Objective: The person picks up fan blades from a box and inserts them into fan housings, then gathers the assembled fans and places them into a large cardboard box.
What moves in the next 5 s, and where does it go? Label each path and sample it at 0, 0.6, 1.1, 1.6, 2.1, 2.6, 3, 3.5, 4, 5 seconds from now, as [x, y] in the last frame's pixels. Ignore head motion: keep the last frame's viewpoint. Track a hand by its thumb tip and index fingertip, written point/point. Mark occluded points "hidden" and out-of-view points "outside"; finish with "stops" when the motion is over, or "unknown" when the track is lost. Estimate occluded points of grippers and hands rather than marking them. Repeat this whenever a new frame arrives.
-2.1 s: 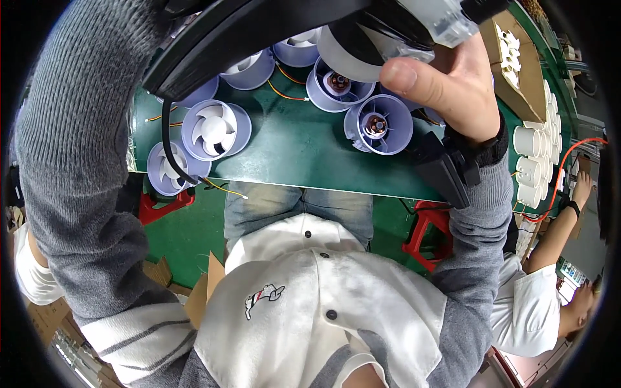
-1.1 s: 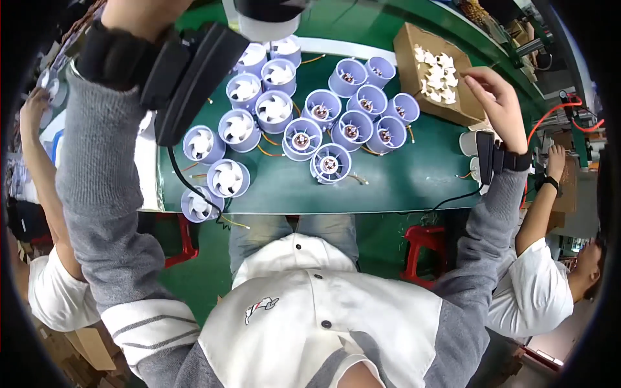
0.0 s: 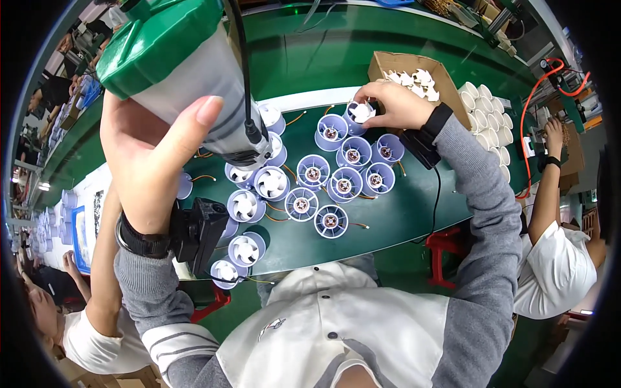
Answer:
translucent dispenser with green lid: [194, 82] [194, 96] [206, 100] [206, 104] [206, 107] [217, 93] [219, 94] [251, 138] [229, 95] [228, 116]
left hand: [208, 106]/[167, 49] [212, 120]/[181, 64] [223, 127]/[193, 67] [227, 135]/[195, 72] [233, 140]/[198, 73] [190, 132]/[157, 96] [212, 111]/[184, 74] [287, 96]/[240, 33] [269, 113]/[232, 44] [231, 124]/[198, 73]
right hand: [368, 122]/[359, 100] [368, 120]/[363, 100] [388, 103]/[375, 95] [372, 122]/[367, 101] [374, 124]/[368, 112] [369, 112]/[363, 103] [369, 114]/[363, 104] [378, 115]/[379, 105] [443, 80]/[442, 76] [427, 155]/[421, 135]

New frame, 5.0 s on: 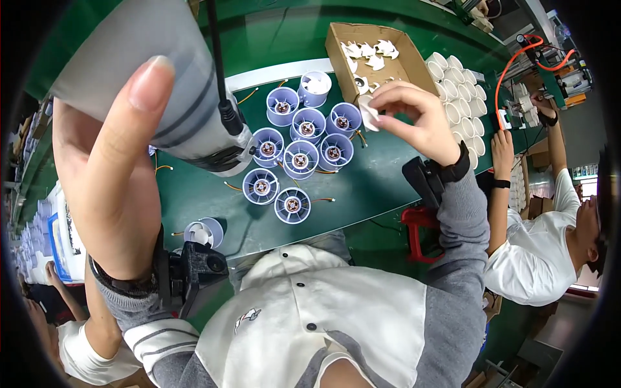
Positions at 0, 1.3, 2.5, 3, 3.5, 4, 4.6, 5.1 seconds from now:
translucent dispenser with green lid: [146, 73] [149, 57] [171, 94] [165, 106] [140, 95] [115, 80] [97, 102] [96, 113]
white fan blade: [369, 113] [342, 113] stops
left hand: [138, 72]/[125, 37] [173, 71]/[149, 28] [176, 80]/[146, 37] [188, 124]/[162, 47] [153, 107]/[126, 24] [131, 83]/[113, 11] [91, 84]/[87, 28] [100, 112]/[92, 42]
right hand: [384, 121]/[377, 100] [398, 83]/[398, 77] [351, 150]/[352, 142] [344, 152]/[346, 147] [340, 153]/[344, 150] [348, 154]/[346, 150] [342, 148]/[345, 145] [344, 151]/[343, 143]

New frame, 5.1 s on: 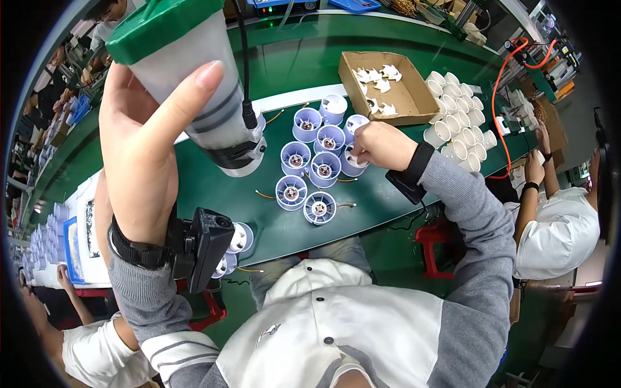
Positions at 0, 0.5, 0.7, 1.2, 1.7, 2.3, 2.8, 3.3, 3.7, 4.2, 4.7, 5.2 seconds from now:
translucent dispenser with green lid: [189, 78] [194, 64] [194, 57] [196, 54] [180, 77] [188, 94] [190, 73] [177, 62] [180, 67] [168, 76] [163, 86] [156, 91]
white fan blade: hidden hidden hidden [382, 90] [405, 123] [329, 138] stops
white fan blade: hidden hidden hidden hidden hidden hidden hidden hidden [387, 91] [388, 66] [299, 111] [295, 121]
left hand: [206, 70]/[186, 31] [200, 61]/[178, 30] [202, 56]/[176, 28] [213, 57]/[184, 28] [195, 76]/[174, 51] [188, 103]/[181, 66] [208, 70]/[187, 48] [199, 70]/[172, 55] [185, 70]/[159, 56] [169, 82]/[144, 65] [173, 82]/[150, 62] [173, 93]/[149, 70]
right hand: [362, 162]/[361, 155] [397, 98]/[401, 95] [387, 87]/[386, 84] [389, 97]/[386, 90] [430, 126]/[385, 114] [337, 142]/[330, 135] [382, 94]/[377, 87] [382, 87]/[385, 81] [387, 90]/[387, 86] [401, 84]/[391, 73] [314, 111]/[307, 104] [313, 122]/[311, 117]

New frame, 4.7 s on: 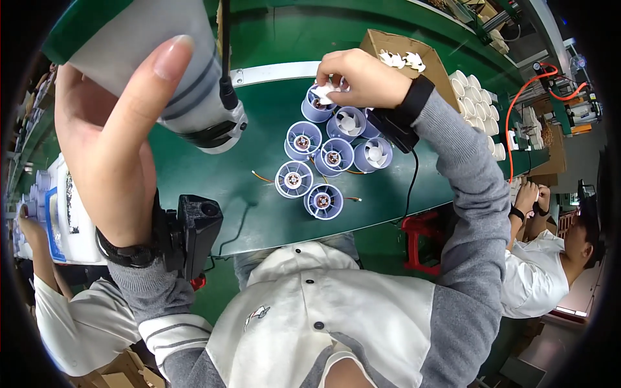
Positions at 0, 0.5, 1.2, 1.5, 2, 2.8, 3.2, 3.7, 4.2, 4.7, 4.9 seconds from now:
translucent dispenser with green lid: [150, 53] [140, 61] [155, 52] [162, 48] [149, 41] [146, 48] [151, 50] [155, 74] [169, 71] [172, 64] [175, 58]
white fan blade: [324, 92] [314, 99] [322, 100] [323, 101] [326, 96] stops
white fan blade: hidden hidden hidden hidden hidden [413, 62] [416, 144] [339, 156] stops
left hand: [163, 51]/[136, 18] [164, 67]/[134, 28] unknown
right hand: [335, 90]/[328, 81] [329, 99]/[328, 94] [327, 95]/[324, 90] [321, 99]/[324, 89] [420, 57]/[424, 55] [412, 77]/[415, 65] [413, 177]/[400, 132] [347, 176]/[343, 144] [349, 172]/[342, 140] [349, 168]/[346, 157] [350, 167]/[347, 161]

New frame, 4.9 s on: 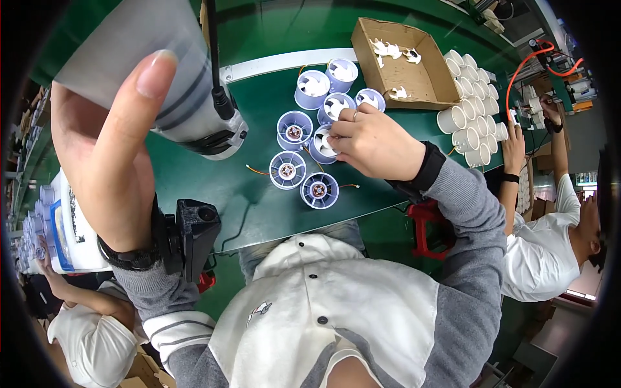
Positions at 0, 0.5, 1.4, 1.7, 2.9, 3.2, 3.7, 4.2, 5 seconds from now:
translucent dispenser with green lid: [146, 58] [137, 65] [138, 51] [136, 47] [140, 96] [144, 80] [122, 63] [135, 47] [122, 75]
white fan blade: [399, 93] [399, 93] [399, 93] [397, 86] [298, 127] [298, 129] [294, 123] stops
white fan blade: [412, 56] [412, 56] [412, 56] [412, 56] [412, 56] [412, 56] [411, 53] [399, 67] [408, 66]
left hand: [141, 68]/[122, 32] [143, 68]/[118, 33] [135, 59]/[115, 24] [125, 70]/[107, 39] [85, 134]/[80, 82] [105, 109]/[97, 68] [117, 79]/[95, 55] [129, 72]/[103, 41] [123, 94]/[98, 56]
right hand: [345, 155]/[341, 148] [336, 143]/[335, 140] [413, 80]/[412, 75] [402, 93]/[395, 85] [309, 128]/[301, 117] [307, 125]/[302, 117] [416, 49]/[414, 44] [401, 67]/[401, 60] [413, 65]/[412, 58]

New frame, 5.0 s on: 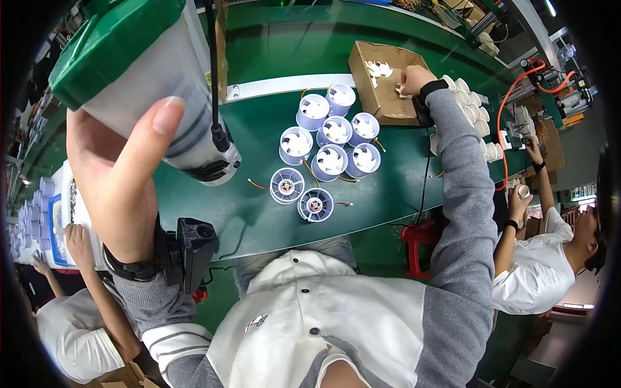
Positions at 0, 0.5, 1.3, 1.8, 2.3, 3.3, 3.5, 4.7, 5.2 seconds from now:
translucent dispenser with green lid: [150, 82] [139, 86] [193, 82] [180, 78] [166, 74] [220, 67] [235, 60] [321, 44] [321, 44]
purple fan housing: [335, 132] [335, 132] [335, 132] [335, 132] [335, 132] [335, 132] [335, 132] [267, 156] [183, 131]
purple fan housing: [363, 160] [363, 160] [363, 160] [363, 160] [363, 160] [363, 160] [363, 160] [286, 184] [169, 187]
purple fan housing: [329, 163] [329, 163] [329, 163] [329, 163] [329, 163] hidden hidden [263, 188] [162, 155]
purple fan housing: [295, 145] [295, 145] [295, 145] [295, 145] [295, 145] [295, 145] [295, 145] [225, 174] [139, 133]
purple fan housing: [287, 185] [287, 185] [287, 185] [287, 185] [287, 185] [287, 185] [287, 185] hidden [141, 173]
purple fan housing: [315, 205] [315, 205] [315, 205] [315, 205] [315, 205] [315, 205] [315, 205] [251, 218] [140, 200]
white fan blade: [365, 158] [365, 158] [365, 158] [365, 158] [365, 158] [365, 158] [365, 158] hidden [164, 189]
white fan blade: [337, 130] [337, 130] [337, 130] [337, 130] [337, 130] [337, 130] [337, 130] [267, 153] [181, 127]
white fan blade: [330, 161] [330, 161] [330, 161] [330, 161] [330, 161] hidden hidden [262, 186] [160, 152]
white fan blade: [296, 144] [296, 144] [296, 144] [296, 144] [296, 144] [296, 144] [296, 144] [224, 172] [136, 128]
white fan blade: [402, 90] [417, 160] [321, 198] [318, 202] [318, 202] [318, 202] [318, 202] [259, 212] [147, 192]
white fan blade: hidden hidden [384, 70] [384, 70] [390, 80] [282, 180] [279, 184] hidden [137, 173]
left hand: [155, 100]/[126, 60] [146, 105]/[127, 66] [173, 126]/[148, 79] unknown
right hand: [407, 89]/[406, 82] [436, 166]/[398, 150] [329, 204]/[326, 199] [394, 66]/[391, 62] [400, 76]/[397, 72] [298, 180]/[295, 171] [296, 181]/[296, 175] [278, 208]/[270, 164] [237, 197]/[224, 164]

